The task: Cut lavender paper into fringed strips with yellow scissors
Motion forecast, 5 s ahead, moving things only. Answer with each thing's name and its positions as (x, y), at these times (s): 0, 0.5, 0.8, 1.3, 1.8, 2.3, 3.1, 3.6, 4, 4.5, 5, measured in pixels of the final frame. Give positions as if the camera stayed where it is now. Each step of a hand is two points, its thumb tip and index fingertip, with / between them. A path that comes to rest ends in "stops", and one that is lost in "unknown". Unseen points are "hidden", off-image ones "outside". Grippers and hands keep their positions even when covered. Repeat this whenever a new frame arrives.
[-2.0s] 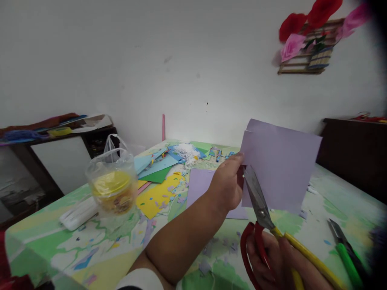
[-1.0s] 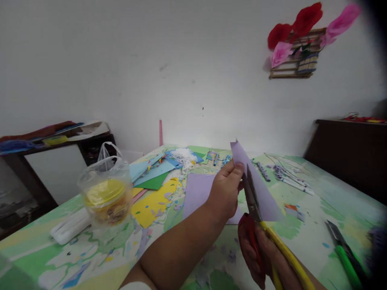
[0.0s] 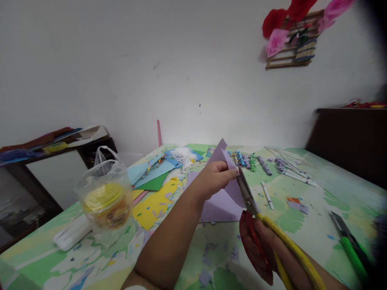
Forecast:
yellow and red handled scissors: (253, 209) (251, 211) (253, 211) (257, 214) (249, 210) (251, 211) (260, 204) (262, 202) stops
lavender paper sheet: (230, 176) (229, 180) (231, 179) (232, 180) (227, 182) (226, 189) (237, 178) stops
left hand: (240, 171)/(232, 178) (240, 174)/(231, 179) (242, 175)/(233, 178) (244, 177)/(236, 181) (235, 164)/(224, 180) (236, 168)/(226, 180) (251, 177)/(238, 188) (251, 181)/(248, 188) (245, 167)/(235, 179) (240, 170)/(237, 178) (242, 171)/(237, 178)
right hand: (252, 218)/(245, 235) (249, 220)/(258, 260) (249, 221)/(264, 264) (258, 225)/(260, 251) (248, 222)/(247, 236) (255, 219)/(251, 245) (261, 220)/(252, 230) (268, 218)/(267, 235) (263, 220)/(257, 227) (267, 218)/(265, 230) (262, 216)/(270, 237)

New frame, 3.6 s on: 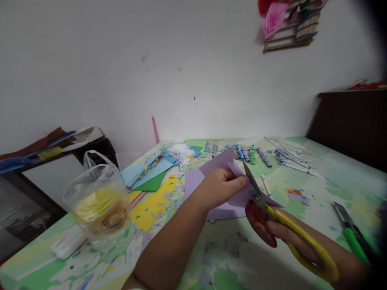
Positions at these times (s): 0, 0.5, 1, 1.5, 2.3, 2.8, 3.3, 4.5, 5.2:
yellow and red handled scissors: (261, 201) (260, 201) (261, 198) (260, 199) (261, 201) (263, 205) (264, 206) (275, 218) (279, 237)
lavender paper sheet: (233, 177) (234, 178) (235, 178) (234, 177) (228, 172) (227, 173) (232, 178) (226, 190) (226, 190)
small lavender paper strip: hidden hidden hidden hidden hidden hidden hidden (242, 193) (250, 221)
left hand: (248, 180)/(245, 187) (241, 164)/(231, 178) (237, 168)/(234, 177) (239, 169)/(234, 177) (241, 170)/(235, 176) (243, 172)/(236, 178) (249, 179)/(239, 185) (249, 196)/(246, 192) (253, 225)/(255, 226)
right hand: (268, 221)/(267, 236) (262, 221)/(256, 226) (266, 220)/(265, 231) (261, 216)/(270, 237) (260, 221)/(263, 223) (264, 218)/(262, 226) (265, 218)/(266, 231) (269, 237)/(269, 215) (270, 251)/(273, 228)

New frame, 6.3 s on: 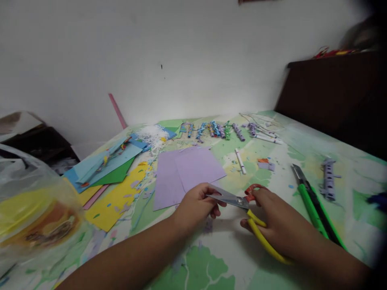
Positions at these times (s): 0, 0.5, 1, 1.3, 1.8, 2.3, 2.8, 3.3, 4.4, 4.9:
yellow and red handled scissors: (244, 204) (245, 202) (245, 203) (245, 206) (247, 208) (249, 210) (250, 208) (249, 209) (249, 211) (250, 206)
left hand: (219, 201)/(222, 199) (217, 196)/(220, 195) (220, 197)/(221, 203) (218, 204)/(219, 213) (219, 207)/(220, 216) (219, 208)/(220, 220) (220, 209)/(220, 218) (220, 209)/(225, 217) (221, 213)/(222, 224) (224, 210)/(223, 218)
right hand: (244, 219)/(244, 200) (242, 217)/(244, 197) (241, 219)/(242, 196) (243, 225)/(241, 203) (245, 228)/(242, 207) (243, 226)/(243, 206) (244, 226)/(248, 210) (244, 227)/(245, 208) (243, 230)/(246, 212) (246, 223)/(249, 207)

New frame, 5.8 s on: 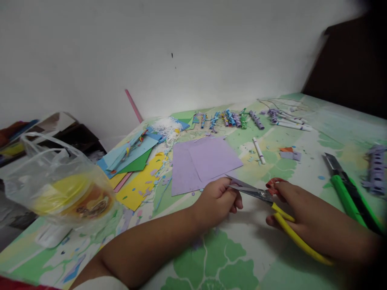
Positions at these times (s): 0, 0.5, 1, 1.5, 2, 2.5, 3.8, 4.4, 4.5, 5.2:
small lavender paper strip: (235, 184) (236, 188) (237, 188) (236, 185) (237, 185) (241, 190) (240, 188) (237, 188) (238, 189) (241, 192)
left hand: (240, 188)/(238, 199) (239, 195)/(240, 208) (240, 196)/(242, 203) (240, 191)/(243, 203) (236, 189)/(237, 203) (240, 198)/(244, 206) (247, 194)/(249, 205) (237, 193)/(242, 202) (237, 193)/(240, 201) (242, 200)/(245, 207)

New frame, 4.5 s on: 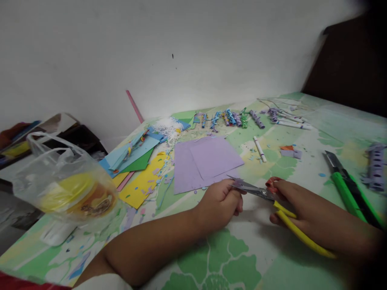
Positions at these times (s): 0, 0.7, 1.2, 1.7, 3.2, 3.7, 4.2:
left hand: (239, 190)/(242, 198) (244, 197)/(247, 203) (245, 191)/(246, 203) (245, 190)/(246, 201) (250, 189)/(248, 201) (242, 193)/(247, 198) (241, 190)/(243, 199)

